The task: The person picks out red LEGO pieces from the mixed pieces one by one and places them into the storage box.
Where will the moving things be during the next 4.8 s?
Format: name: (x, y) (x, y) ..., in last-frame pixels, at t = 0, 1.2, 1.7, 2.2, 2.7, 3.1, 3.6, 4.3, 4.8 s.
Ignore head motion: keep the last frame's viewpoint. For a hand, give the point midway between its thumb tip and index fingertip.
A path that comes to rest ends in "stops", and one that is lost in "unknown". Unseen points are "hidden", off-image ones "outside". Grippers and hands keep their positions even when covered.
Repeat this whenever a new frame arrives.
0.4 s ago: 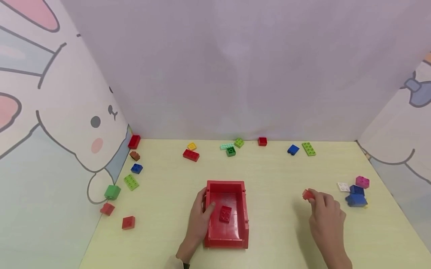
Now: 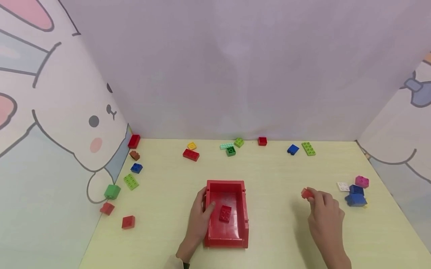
long red LEGO brick: (308, 194) (295, 194) (293, 193) (290, 192) (285, 194) (281, 194) (277, 193) (268, 189) (261, 185)
right hand: (312, 192) (300, 193) (297, 191) (295, 191) (288, 193) (284, 193) (279, 193) (269, 190) (263, 186)

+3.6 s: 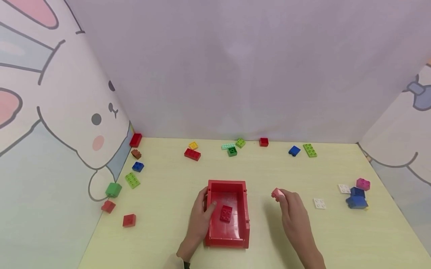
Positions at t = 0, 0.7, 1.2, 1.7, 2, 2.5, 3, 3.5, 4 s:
long red LEGO brick: (278, 194) (269, 190) (262, 186) (256, 184) (252, 183) (245, 182) (236, 182) (231, 186) (227, 190)
right hand: (281, 194) (271, 191) (264, 187) (258, 184) (254, 184) (245, 184) (237, 184) (232, 186) (229, 189)

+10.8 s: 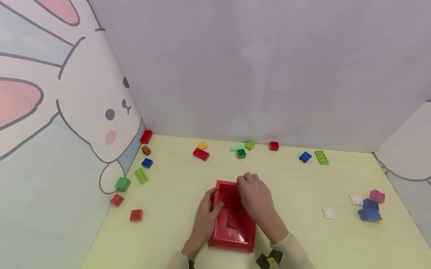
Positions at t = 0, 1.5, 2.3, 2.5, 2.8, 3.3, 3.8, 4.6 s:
right hand: (242, 186) (263, 165) (267, 159) (269, 158) (269, 158) (271, 155) (273, 152) (274, 151)

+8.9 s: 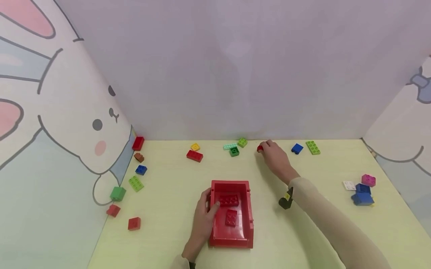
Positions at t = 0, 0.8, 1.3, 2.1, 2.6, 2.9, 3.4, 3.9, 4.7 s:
small square red LEGO brick: (261, 149) (259, 152) (259, 155) (258, 160) (255, 164) (254, 166) (250, 172) (246, 178) (240, 187)
right hand: (264, 149) (264, 153) (264, 156) (262, 162) (260, 165) (259, 167) (255, 173) (251, 180) (244, 190)

